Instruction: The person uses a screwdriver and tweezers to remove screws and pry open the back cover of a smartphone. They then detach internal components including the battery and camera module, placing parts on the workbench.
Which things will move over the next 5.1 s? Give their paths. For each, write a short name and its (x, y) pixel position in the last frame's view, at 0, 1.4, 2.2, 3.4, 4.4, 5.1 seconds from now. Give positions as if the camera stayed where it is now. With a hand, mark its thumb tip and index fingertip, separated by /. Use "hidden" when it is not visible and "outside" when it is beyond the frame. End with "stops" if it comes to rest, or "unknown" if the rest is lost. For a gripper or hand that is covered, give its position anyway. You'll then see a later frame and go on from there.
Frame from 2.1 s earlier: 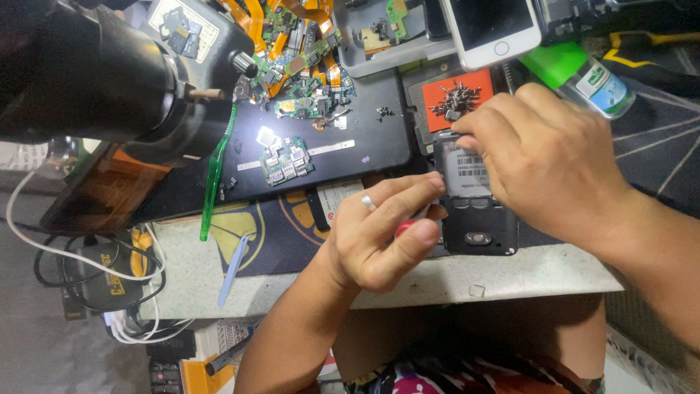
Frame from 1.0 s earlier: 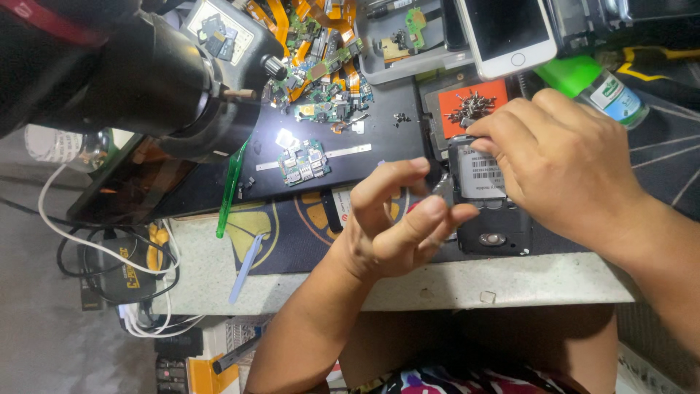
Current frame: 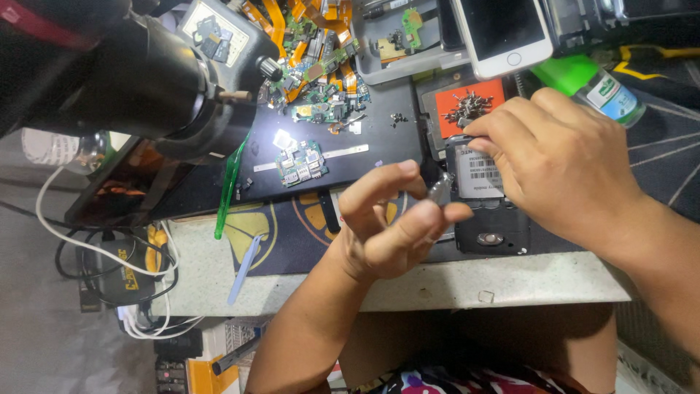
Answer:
black phone back cover with label: (487, 196) (488, 195) (487, 196) (480, 199) (457, 153) (451, 82)
metal tweezers: (439, 193) (420, 195) (402, 200) hidden (381, 242) (381, 242)
left hand: (453, 203)/(429, 206) (442, 197)/(389, 196) (425, 203)/(360, 198) (461, 235)/(432, 175) (376, 146)/(358, 127) (369, 129)/(353, 107)
right hand: (477, 146)/(480, 134) (479, 144)/(483, 131) (478, 147)/(484, 128) (484, 149)/(491, 130) (506, 145)/(497, 110) (494, 152)/(531, 134)

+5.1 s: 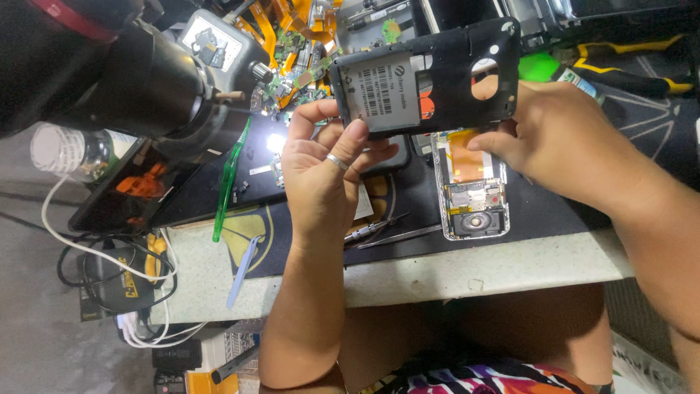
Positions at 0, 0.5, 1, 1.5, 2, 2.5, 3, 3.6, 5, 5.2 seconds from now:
black phone back cover with label: (427, 81) (442, 93) (440, 121) hidden hidden hidden hidden hidden hidden hidden
smartphone body with exposed internals: (472, 181) (472, 181) (472, 181) (472, 181) (472, 181) (472, 181) (472, 181) (468, 190) (459, 139) (471, 146)
small yellow tape strip: (459, 210) (459, 210) (459, 210) (459, 210) (459, 210) (459, 210) (459, 210) (459, 210) (474, 179) (485, 187)
left hand: (355, 127)/(339, 108) (362, 131)/(345, 110) (385, 138)/(381, 114) (397, 144)/(396, 131) (415, 154)/(414, 149) (423, 156)/(414, 149) (420, 154)/(413, 148) (429, 162)/(424, 152) (386, 142)/(387, 130) (393, 146)/(394, 133)
right hand: (474, 146)/(506, 129) (533, 68)/(530, 39) (456, 166)/(446, 98) (493, 166)/(498, 106) (515, 150)/(516, 110) (509, 144)/(502, 119) (466, 154)/(456, 124) (454, 192)/(446, 118) (511, 141)/(471, 106) (502, 140)/(455, 124)

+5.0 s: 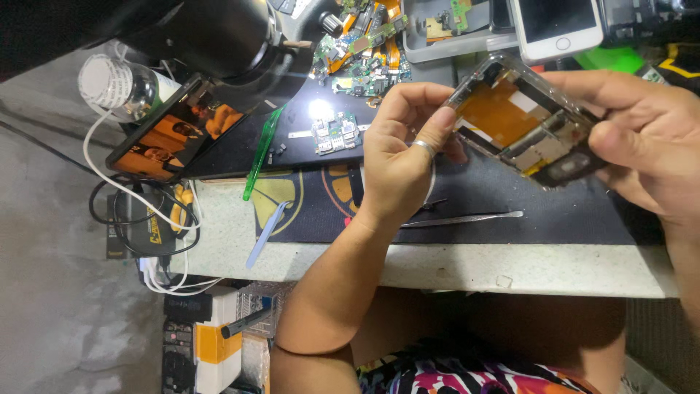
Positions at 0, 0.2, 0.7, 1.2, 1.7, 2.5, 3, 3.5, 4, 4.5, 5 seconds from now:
smartphone body with exposed internals: (527, 123) (537, 133) (536, 149) (548, 147) (553, 92) (524, 170) (507, 138) (510, 146) (504, 142) (511, 133) (508, 136)
small yellow tape strip: (533, 169) (543, 179) (546, 190) (557, 185) (593, 112) (539, 161) (529, 124) (522, 120) (513, 116) (520, 108) (518, 119)
left hand: (450, 114)/(452, 102) (457, 120)/(459, 107) (492, 159)/(469, 77) (500, 183)/(482, 69) (494, 157)/(449, 108) (480, 150)/(481, 136) (459, 131)/(457, 112) (457, 124)/(455, 86) (453, 121)/(451, 84) (473, 142)/(480, 118) (492, 161)/(494, 129)
right hand: (595, 128)/(548, 89) (584, 126)/(523, 108) (600, 104)/(517, 130) (660, 70)/(534, 113) (632, 80)/(602, 28) (552, 145)/(545, 87) (544, 147)/(537, 96) (535, 151)/(523, 81) (525, 157)/(523, 116) (525, 144)/(530, 109) (525, 150)/(529, 122)

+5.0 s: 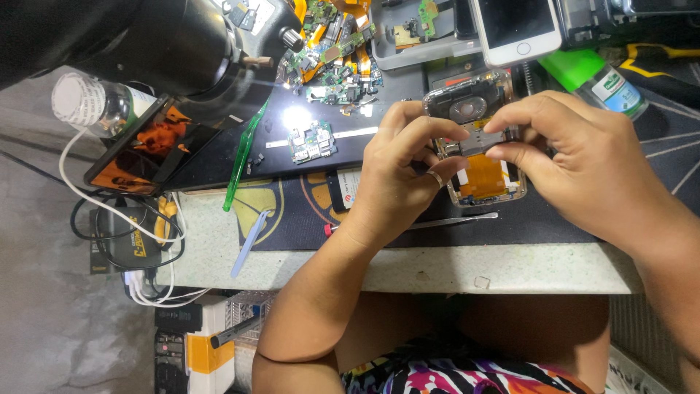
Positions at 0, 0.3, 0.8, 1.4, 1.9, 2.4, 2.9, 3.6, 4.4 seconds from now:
smartphone body with exposed internals: (477, 139) (476, 138) (472, 137) (475, 142) (480, 144) (498, 147) (493, 156) (484, 156) (458, 133)
small yellow tape strip: (486, 123) (484, 123) (480, 124) (486, 129) (490, 130) (497, 123) (494, 131) (505, 130) hidden
left hand: (465, 164)/(462, 133) (464, 165)/(461, 132) (462, 162)/(456, 132) (465, 166)/(459, 136) (468, 169)/(465, 136) (469, 162)/(449, 134) (442, 142)/(444, 100) (439, 140)/(442, 99) (413, 123)/(407, 86)
right hand: (495, 152)/(497, 124) (495, 154)/(497, 126) (494, 151)/(494, 114) (505, 134)/(513, 113) (507, 130)/(525, 105) (514, 118)/(534, 91) (508, 125)/(517, 105) (511, 127)/(528, 115) (539, 103)/(545, 100)

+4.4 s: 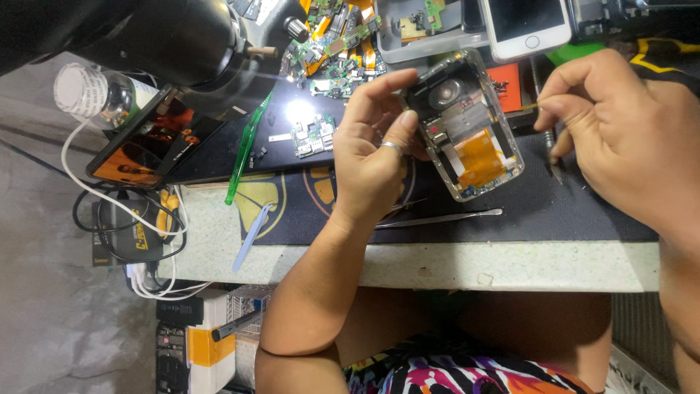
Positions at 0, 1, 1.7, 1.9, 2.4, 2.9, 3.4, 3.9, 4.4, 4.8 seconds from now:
smartphone body with exposed internals: (462, 126) (453, 119) (486, 126) (487, 130) (491, 124) (488, 127) (481, 128) (485, 122) (495, 120) (500, 126)
left hand: (416, 116)/(411, 78) (402, 110)/(393, 70) (430, 126)/(422, 83) (425, 125)/(421, 84) (428, 125)/(422, 83) (452, 151)/(420, 81) (442, 153)/(416, 85) (450, 146)/(412, 82) (434, 128)/(422, 91) (423, 119)/(427, 102)
right hand: (545, 96)/(551, 93) (549, 97)/(567, 91) (485, 190)/(501, 91) (489, 187)/(502, 94) (494, 181)/(509, 88) (483, 188)/(522, 90) (479, 191)/(518, 96) (480, 183)/(522, 82) (493, 181)/(532, 77) (495, 184)/(537, 82)

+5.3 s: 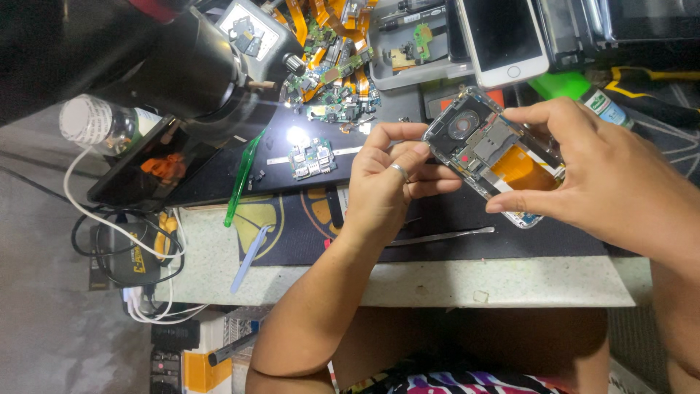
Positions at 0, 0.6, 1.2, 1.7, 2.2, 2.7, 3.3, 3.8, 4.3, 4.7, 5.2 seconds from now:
smartphone body with exposed internals: (493, 154) (496, 152) (495, 158) (498, 168) (504, 166) (506, 160) (508, 149) (500, 153) (489, 150) (481, 149) (480, 141)
left hand: (420, 144)/(424, 131) (421, 150)/(423, 134) (427, 158)/(428, 128) (438, 163)/(440, 139) (441, 168)/(443, 140) (449, 165)/(445, 122) (469, 192)/(461, 121) (460, 186)/(450, 129) (435, 164)/(433, 122) (424, 152)/(420, 121) (425, 154)/(422, 117)
right hand: (494, 209)/(523, 114) (500, 208)/(520, 116) (505, 212)/(505, 122) (503, 217)/(502, 128) (521, 202)/(505, 132) (514, 202)/(514, 122) (507, 195)/(527, 110) (501, 196)/(530, 112) (525, 163)/(498, 116) (518, 165)/(493, 114) (515, 158)/(490, 108)

